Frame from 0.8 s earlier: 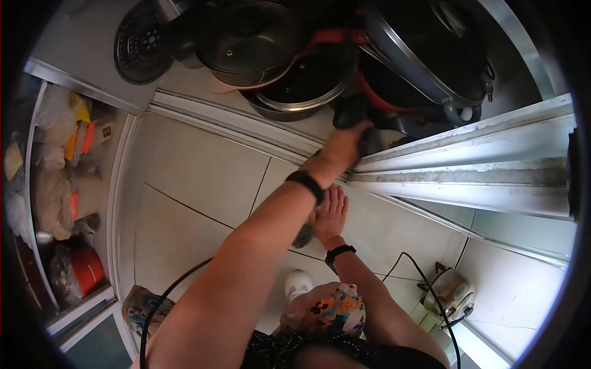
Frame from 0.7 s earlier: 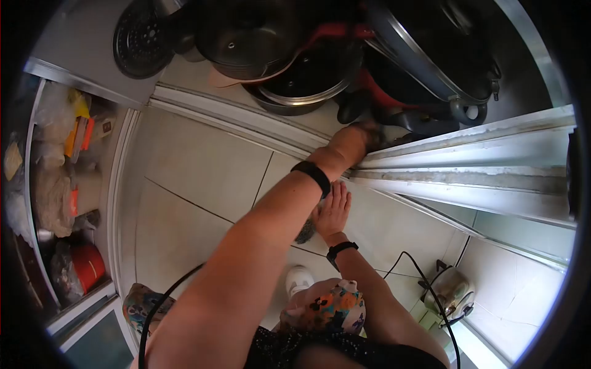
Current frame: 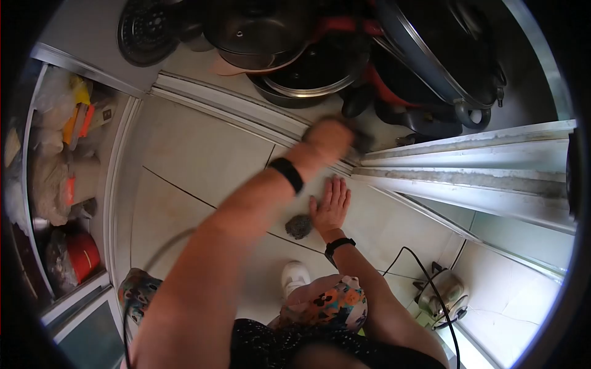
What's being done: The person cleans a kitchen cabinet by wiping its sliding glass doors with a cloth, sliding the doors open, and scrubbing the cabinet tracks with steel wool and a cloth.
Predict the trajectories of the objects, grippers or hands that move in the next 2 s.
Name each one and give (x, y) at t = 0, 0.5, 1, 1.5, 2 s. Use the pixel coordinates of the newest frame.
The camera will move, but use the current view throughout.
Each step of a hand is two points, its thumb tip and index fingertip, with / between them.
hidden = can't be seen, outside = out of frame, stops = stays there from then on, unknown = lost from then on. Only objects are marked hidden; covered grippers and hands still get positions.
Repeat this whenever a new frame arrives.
dark grey cleaning cloth: (345, 137) (328, 139) (331, 138) (328, 139) (315, 135)
left hand: (342, 140)/(348, 139) (361, 143)/(363, 143) (366, 138)/(370, 133) (334, 160)/(345, 153) (323, 158)/(331, 152)

